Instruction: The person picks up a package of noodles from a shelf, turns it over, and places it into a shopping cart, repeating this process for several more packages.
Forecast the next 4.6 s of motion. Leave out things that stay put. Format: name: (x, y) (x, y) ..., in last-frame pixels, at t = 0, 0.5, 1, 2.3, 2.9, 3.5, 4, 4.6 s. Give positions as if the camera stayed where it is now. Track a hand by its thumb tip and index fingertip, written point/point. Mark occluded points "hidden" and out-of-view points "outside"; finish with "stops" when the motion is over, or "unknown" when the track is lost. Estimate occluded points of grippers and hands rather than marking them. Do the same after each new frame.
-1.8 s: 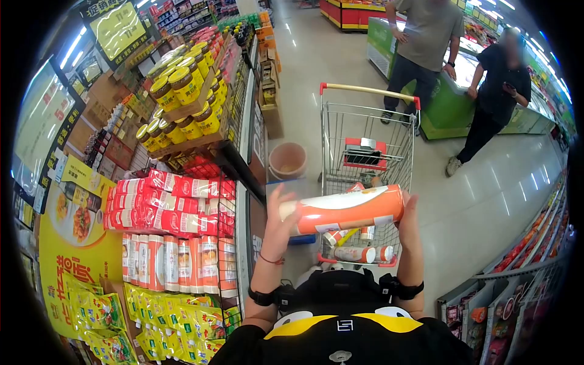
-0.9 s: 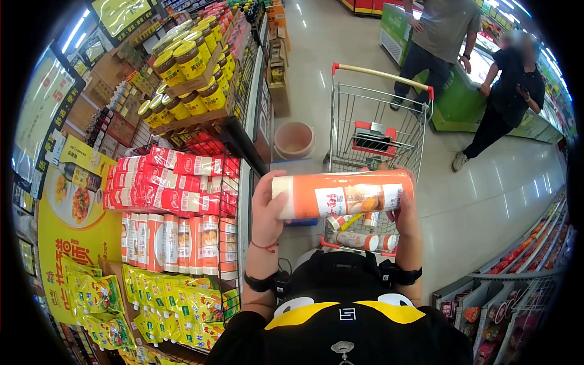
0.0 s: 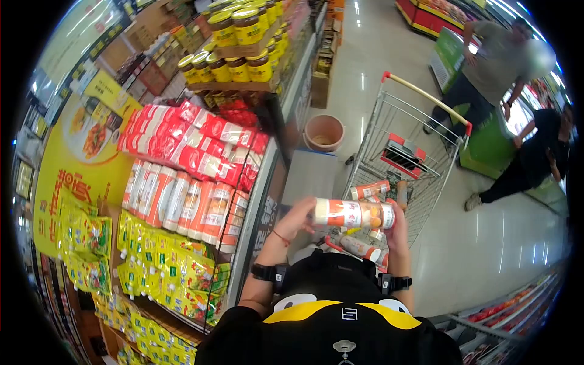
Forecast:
orange and white noodle package: (353, 214) (357, 232) (355, 237) hidden hidden hidden hidden hidden
orange and white noodle package: (162, 196) (162, 196) (157, 193) (206, 227) (306, 212) (320, 206) (318, 205) (356, 194)
left hand: (314, 199)/(319, 202) (202, 221)/(200, 224) (162, 211)/(147, 208) (191, 247)/(223, 224) (241, 223)/(251, 200) (260, 215)/(261, 192) (248, 215)/(258, 203) (310, 228)/(327, 211)
right hand: (396, 205)/(387, 202) (379, 223)/(381, 227) (379, 238)/(379, 242) (262, 194)/(255, 163) (357, 217)/(371, 167) (392, 212)/(380, 179) (380, 210)/(381, 175) (396, 148)/(388, 130)

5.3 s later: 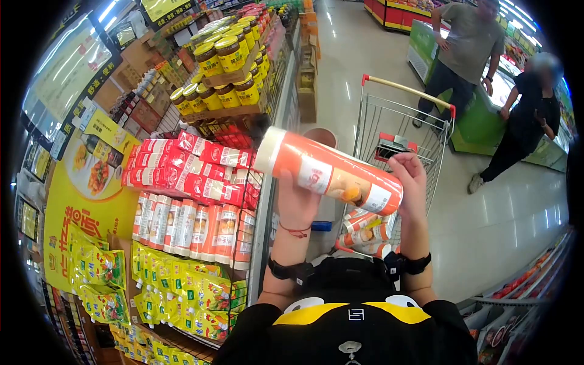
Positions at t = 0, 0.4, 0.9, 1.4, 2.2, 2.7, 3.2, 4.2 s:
orange and white noodle package: (328, 172) (326, 173) (320, 183) (330, 183) (376, 239) (372, 236) hidden hidden
orange and white noodle package: (185, 227) (185, 227) (185, 227) (185, 227) (185, 227) (184, 223) (192, 229) (251, 239)
left hand: (288, 172)/(300, 149) (288, 181)/(292, 154) (265, 194)/(267, 163) (277, 192)/(280, 178) (189, 241)/(176, 238) (192, 243)/(176, 238) (203, 237)/(202, 242) (224, 249)/(203, 256)
right hand: (396, 159)/(395, 158) (389, 176)/(392, 153) (387, 155)/(375, 154) (378, 170)/(377, 155) (397, 239)/(398, 234) (387, 247)/(388, 246) (381, 224)/(381, 224) (301, 247)/(291, 199)

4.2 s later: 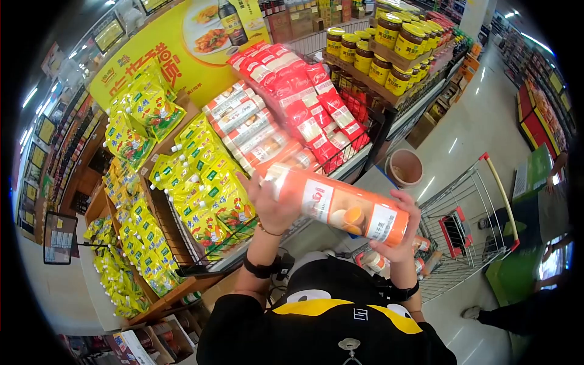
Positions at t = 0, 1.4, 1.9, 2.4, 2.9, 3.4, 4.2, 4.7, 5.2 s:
orange and white noodle package: (336, 204) (330, 206) (333, 207) (332, 223) (337, 234) (384, 259) (385, 269) (383, 269) hidden
orange and white noodle package: (239, 119) (239, 119) (239, 119) (239, 119) (239, 119) (239, 119) (241, 113) (241, 134) (260, 208)
left hand: (301, 190)/(284, 182) (281, 212)/(288, 194) (279, 206)/(291, 201) (278, 216)/(293, 220) (286, 230)/(297, 232) (289, 225)/(287, 218) (243, 123)/(231, 110) (249, 130)/(248, 134) (238, 221)/(256, 210)
right hand: (368, 245)/(399, 204) (389, 198)/(372, 212) (394, 204)/(379, 210) (382, 217)/(373, 214) (384, 229)/(377, 224) (418, 264)/(411, 259) (391, 279)/(399, 282) (384, 272)/(395, 270) (329, 198)/(328, 170)

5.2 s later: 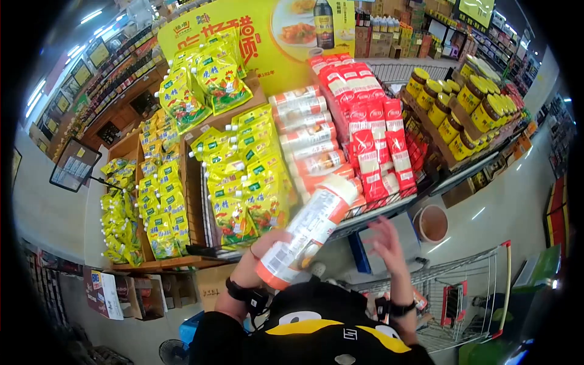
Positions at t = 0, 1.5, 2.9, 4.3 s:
orange and white noodle package: (308, 232) (410, 263) (417, 323) (471, 283)
left hand: (284, 239)/(303, 232) (385, 274)/(400, 264) (394, 281)/(405, 272) (441, 242)/(450, 229)
right hand: (373, 244)/(381, 217) (403, 251)/(429, 217) (411, 345)/(411, 337) (468, 325)/(480, 308)

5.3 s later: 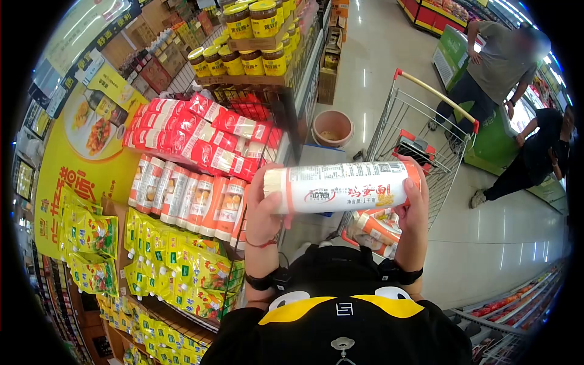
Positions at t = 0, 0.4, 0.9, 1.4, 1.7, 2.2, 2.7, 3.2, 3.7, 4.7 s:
orange and white noodle package: (341, 187) (368, 196) (380, 247) (376, 237) (373, 236) (367, 238) (366, 237) (354, 232) hidden hidden
orange and white noodle package: (187, 200) (187, 200) (187, 200) (187, 200) (187, 200) (187, 200) (180, 192) (179, 201) (178, 227) (248, 241)
left hand: (275, 193)/(279, 165) (320, 188)/(324, 179) (262, 223)/(265, 221) (241, 237)/(245, 235) (227, 243)/(231, 241) (183, 214)/(179, 216) (176, 210)/(162, 200) (178, 226)/(164, 215) (150, 254)/(149, 248) (202, 255)/(202, 273)
right hand: (406, 181)/(402, 159) (413, 196)/(406, 194) (404, 251)/(403, 255) (402, 236)/(395, 239) (398, 236)/(388, 240) (378, 248)/(388, 243) (379, 243)/(375, 249) (371, 221)/(369, 224) (299, 205)/(291, 179) (314, 258)/(311, 239)

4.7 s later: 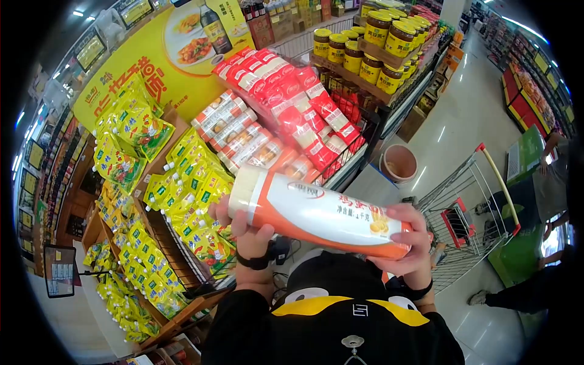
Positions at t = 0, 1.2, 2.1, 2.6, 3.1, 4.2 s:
orange and white noodle package: (321, 214) (349, 209) (355, 216) (353, 217) (357, 211) (352, 208)
left hand: (272, 203)/(272, 218) (296, 211)/(305, 184) (297, 195)/(317, 199) (306, 209)/(315, 199) (306, 193)/(324, 209) (305, 207)/(320, 201)
right hand: (373, 257)/(392, 237) (410, 207)/(395, 199) (407, 219)/(399, 211) (410, 215)/(393, 219) (413, 198)/(402, 192) (396, 226)/(395, 191)

